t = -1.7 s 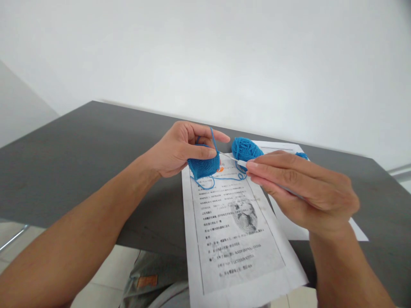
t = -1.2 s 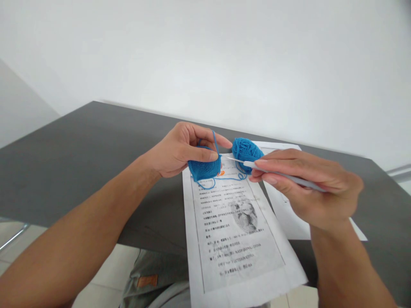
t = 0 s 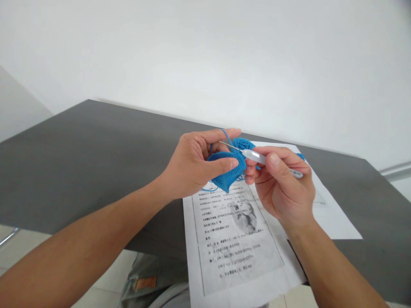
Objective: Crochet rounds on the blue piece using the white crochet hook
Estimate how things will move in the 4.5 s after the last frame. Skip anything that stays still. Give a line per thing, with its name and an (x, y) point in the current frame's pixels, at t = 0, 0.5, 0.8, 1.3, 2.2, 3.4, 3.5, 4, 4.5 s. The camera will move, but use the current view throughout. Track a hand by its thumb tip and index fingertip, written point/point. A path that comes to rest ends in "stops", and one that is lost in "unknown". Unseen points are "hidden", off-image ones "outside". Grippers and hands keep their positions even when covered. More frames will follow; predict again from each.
white crochet hook: (260, 159) (263, 162) (262, 161) (273, 165) (275, 168) (259, 174) (259, 174) (252, 172) (260, 171)
blue crocheted piece: (227, 171) (227, 171) (226, 170) (224, 169) (220, 165) (213, 153) (213, 152) (219, 156) (224, 165)
left hand: (244, 165)/(242, 133) (244, 167)/(236, 126) (243, 167)/(236, 125) (238, 165)/(236, 127) (229, 159)/(231, 124) (218, 149)/(227, 120) (219, 150)/(226, 120) (225, 154)/(234, 128) (241, 156)/(240, 123)
right hand: (267, 156)/(259, 151) (265, 162)/(260, 153) (265, 163)/(257, 153) (268, 166)/(267, 154) (265, 166)/(268, 157) (246, 173)/(238, 163) (245, 169)/(242, 160) (240, 170)/(232, 162) (250, 171)/(252, 159)

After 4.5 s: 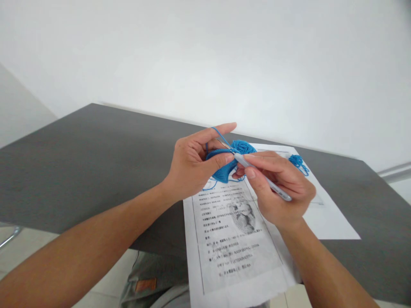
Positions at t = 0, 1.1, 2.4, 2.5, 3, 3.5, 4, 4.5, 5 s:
white crochet hook: (254, 170) (246, 168) (259, 173) (264, 172) (276, 167) (255, 162) (251, 165) (244, 173) (253, 165)
blue crocheted piece: (222, 165) (218, 162) (211, 160) (213, 161) (215, 166) (221, 163) (221, 162) (218, 165) (215, 162)
left hand: (237, 157)/(236, 126) (235, 149)/(231, 125) (221, 155)/(228, 143) (223, 159)/(231, 143) (231, 161)/(236, 145) (234, 152)/(233, 133) (231, 150)/(235, 151) (236, 147)/(232, 121) (232, 149)/(229, 122)
right hand: (245, 171)/(245, 159) (238, 176)/(231, 163) (246, 175)/(239, 168) (252, 174)/(246, 164) (276, 160)/(267, 157) (255, 154)/(247, 152) (251, 154)/(243, 156) (231, 174)/(235, 155) (243, 172)/(246, 154)

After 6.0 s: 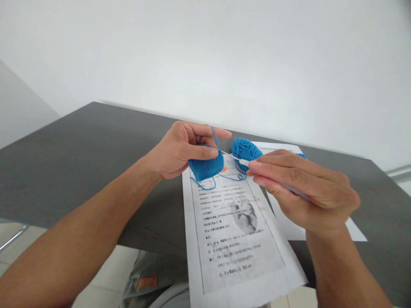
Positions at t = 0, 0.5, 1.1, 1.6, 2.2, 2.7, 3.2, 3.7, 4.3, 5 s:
white crochet hook: (268, 175) (272, 174) (266, 179) (274, 161) (258, 156) (259, 157) (273, 163) (277, 166) (274, 166) (259, 170)
blue crocheted piece: (206, 164) (206, 167) (203, 168) (211, 166) (225, 165) (225, 169) (224, 171) (222, 168) (219, 162) (214, 150)
left hand: (225, 159)/(232, 138) (223, 164)/(234, 143) (222, 165)/(229, 150) (234, 158)/(235, 143) (247, 165)/(236, 152) (244, 165)/(237, 126) (241, 164)/(243, 135) (235, 163)/(237, 135) (229, 156)/(233, 129) (219, 147)/(230, 135)
right hand: (252, 181)/(252, 165) (254, 176)/(254, 162) (253, 185)/(252, 170) (277, 158)/(265, 153) (263, 156)/(257, 145) (261, 160)/(257, 148) (272, 165)/(267, 153) (270, 167)/(268, 156) (260, 166)/(261, 155) (247, 163)/(242, 155)

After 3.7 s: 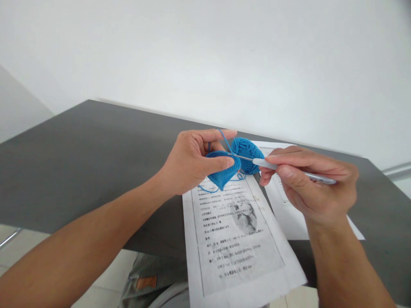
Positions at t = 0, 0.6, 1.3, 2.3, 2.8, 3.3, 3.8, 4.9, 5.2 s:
white crochet hook: (281, 169) (278, 169) (262, 173) (270, 171) (268, 175) (283, 160) (292, 164) (280, 163) (269, 158)
blue crocheted piece: (223, 170) (220, 164) (215, 152) (221, 159) (221, 160) (226, 169) (225, 172) (227, 187) (230, 178)
left hand: (237, 165)/(239, 136) (230, 158)/(234, 129) (220, 148)/(231, 136) (234, 151)/(231, 125) (235, 151)/(232, 128) (240, 164)/(245, 141) (233, 169)/(234, 174) (255, 183)/(252, 173) (253, 178)/(257, 145)
right hand: (274, 170)/(272, 159) (263, 169)/(265, 158) (249, 165)/(244, 157) (261, 159)/(257, 159) (245, 168)/(247, 160) (289, 140)/(268, 158) (292, 137)/(270, 166) (291, 134)/(274, 177) (283, 144)/(260, 150)

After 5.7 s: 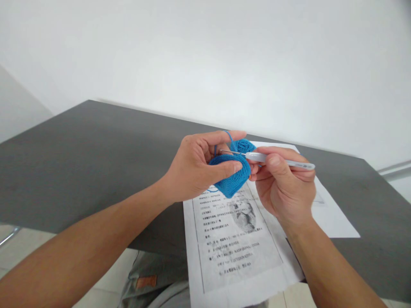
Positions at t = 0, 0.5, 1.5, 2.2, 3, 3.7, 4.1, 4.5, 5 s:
white crochet hook: (267, 159) (275, 161) (286, 166) (284, 174) (267, 174) (257, 176) (251, 174) (251, 172) (250, 176)
blue crocheted piece: (230, 175) (228, 175) (224, 170) (222, 164) (227, 166) (226, 166) (222, 166) (220, 163) (218, 160)
left hand: (245, 169)/(247, 135) (243, 169)/(242, 134) (236, 164)/(234, 128) (228, 156)/(234, 125) (234, 158)/(244, 133) (244, 152)/(237, 129) (239, 150)/(236, 125) (235, 150)/(233, 124) (230, 149)/(229, 126)
right hand: (268, 155)/(263, 149) (270, 156)/(265, 152) (270, 161)/(272, 155) (256, 165)/(264, 158) (245, 164)/(249, 157) (240, 168)/(240, 153) (238, 177)/(236, 159) (241, 175)/(236, 162) (242, 180)/(233, 167)

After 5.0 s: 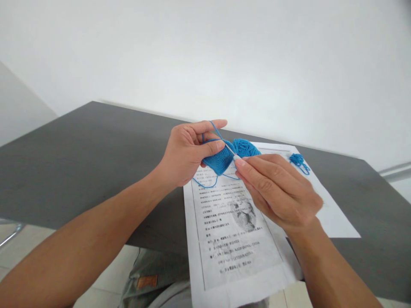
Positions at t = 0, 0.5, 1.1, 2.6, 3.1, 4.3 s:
white crochet hook: (249, 173) (257, 186) (270, 161) (252, 170) (259, 173) (271, 182)
blue crocheted piece: (218, 158) (212, 160) (219, 166) (219, 165) (217, 164) (210, 169)
left hand: (229, 148)/(229, 126) (221, 155)/(233, 134) (234, 157)/(240, 130) (239, 149)/(239, 122) (233, 150)/(235, 124) (230, 162)/(237, 141)
right hand: (241, 177)/(232, 164) (245, 181)/(234, 172) (272, 147)/(259, 153) (235, 176)/(241, 155) (241, 177)/(245, 161) (251, 182)/(251, 172)

